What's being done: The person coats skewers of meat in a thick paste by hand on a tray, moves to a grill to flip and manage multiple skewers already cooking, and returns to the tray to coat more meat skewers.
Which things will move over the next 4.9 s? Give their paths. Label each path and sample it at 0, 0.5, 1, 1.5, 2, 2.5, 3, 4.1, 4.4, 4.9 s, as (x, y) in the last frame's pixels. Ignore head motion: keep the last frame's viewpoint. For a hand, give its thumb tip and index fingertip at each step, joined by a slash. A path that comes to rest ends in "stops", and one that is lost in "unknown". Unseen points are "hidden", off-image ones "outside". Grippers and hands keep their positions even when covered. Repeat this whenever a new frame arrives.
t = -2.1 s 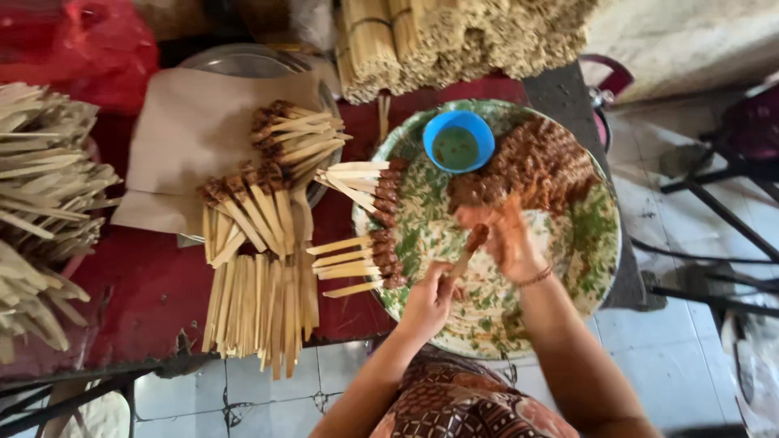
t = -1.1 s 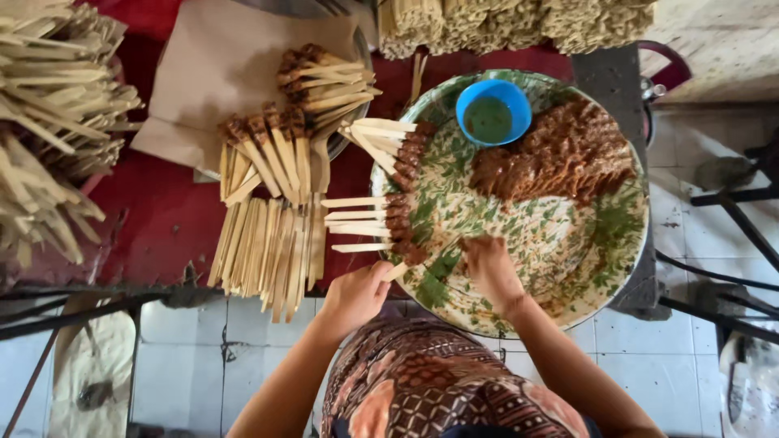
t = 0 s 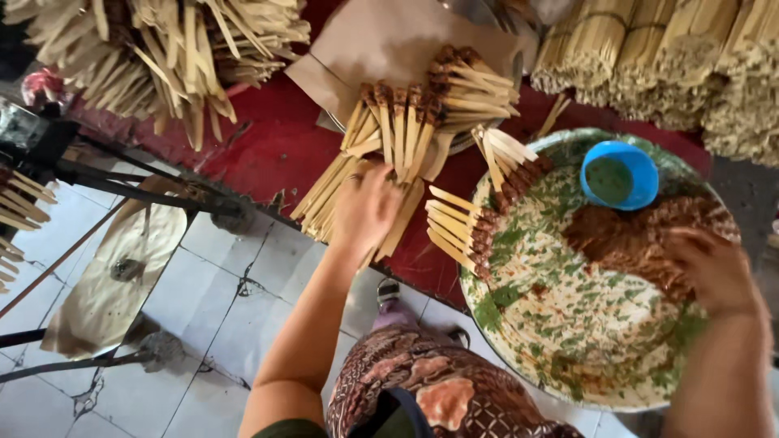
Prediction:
flat bamboo skewer: hidden hidden hidden (493, 264) (569, 311) (581, 320) (570, 330) (510, 291) hidden hidden
left hand: (397, 196)/(392, 174) (399, 233)/(396, 221) (401, 238)/(394, 227) (481, 304)/(480, 302) (543, 337)/(546, 333) (547, 336)/(549, 334) (555, 356)/(559, 360) (484, 311)/(496, 302) (458, 298)/(478, 293) (291, 381)/(289, 365)
right hand: (672, 251)/(672, 238) (603, 293)/(592, 295) (597, 300)/(591, 298) (578, 307)/(572, 295) (614, 295)/(603, 282) (672, 326)/(609, 280) (625, 292)/(600, 300) (594, 260)/(594, 249) (607, 216)/(610, 233) (461, 152)/(460, 165)

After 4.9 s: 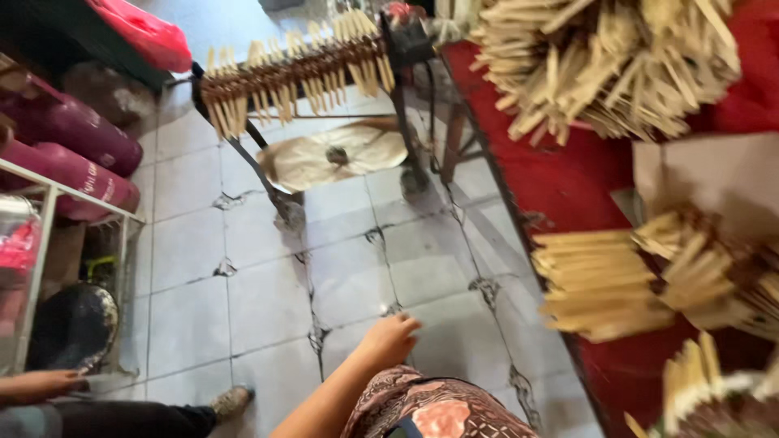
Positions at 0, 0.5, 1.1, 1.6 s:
left hand: (418, 343)/(425, 330) (349, 310)/(351, 307) (198, 252)/(200, 254) (147, 138)/(148, 141)

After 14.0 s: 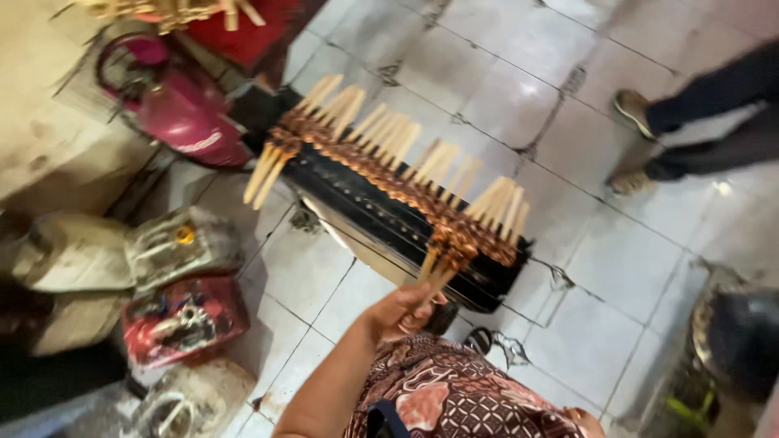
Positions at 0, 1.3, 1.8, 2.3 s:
bunch of three grilled meat skewers: (438, 268) (451, 286) stops
small bunch of grilled meat skewers: (268, 170) (268, 170) (281, 165) (421, 251)
left hand: (429, 298)/(441, 308) (339, 260)/(342, 260) (282, 178)/(283, 184) (412, 273)/(411, 282)

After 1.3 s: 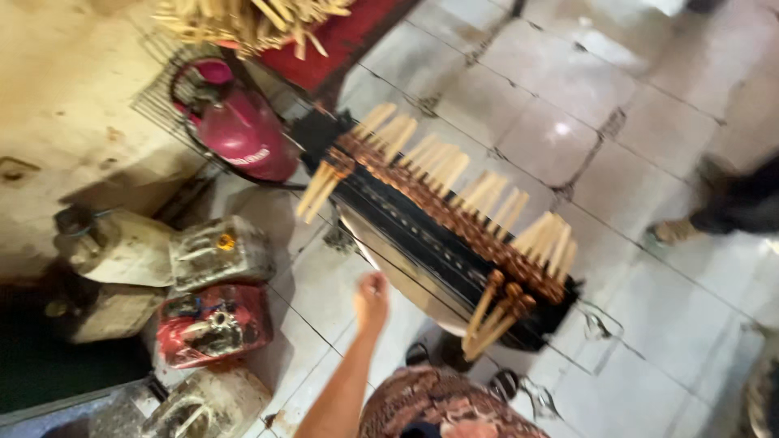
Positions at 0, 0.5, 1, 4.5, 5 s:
small bunch of grilled meat skewers: (321, 186) (339, 187) (471, 282) (471, 297) (471, 297)
left hand: (385, 284)/(388, 284) (340, 199)/(337, 205) (460, 304)/(457, 313) (516, 132)/(505, 137) (418, 150)/(406, 149)

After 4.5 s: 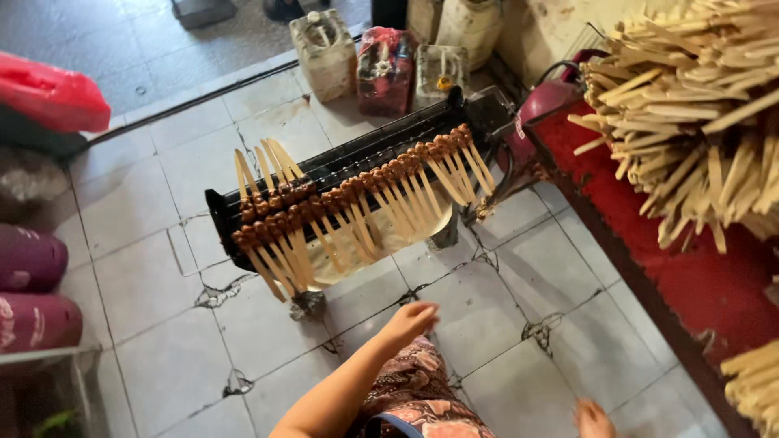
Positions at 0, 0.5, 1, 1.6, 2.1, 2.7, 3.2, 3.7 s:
bunch of meat skewers: (463, 164) (463, 164) (456, 164) (446, 174) (455, 162) stops
bunch of meat skewers: (408, 192) (408, 192) (408, 192) (408, 192) (408, 192) (399, 198) (402, 188) (389, 189)
left hand: (435, 316)/(440, 316) (449, 205)/(460, 205) (474, 190)/(479, 179) (465, 212)/(435, 203) (450, 182)/(443, 200) (396, 233)/(406, 227) (425, 216)/(430, 205) (411, 233)/(377, 223)
right hand: (583, 406)/(578, 404) (558, 292)/(551, 288) (561, 249)/(551, 251) (555, 226)/(543, 239) (563, 229)/(550, 239) (541, 234)/(533, 246) (534, 238)/(528, 250) (538, 231)/(530, 244)

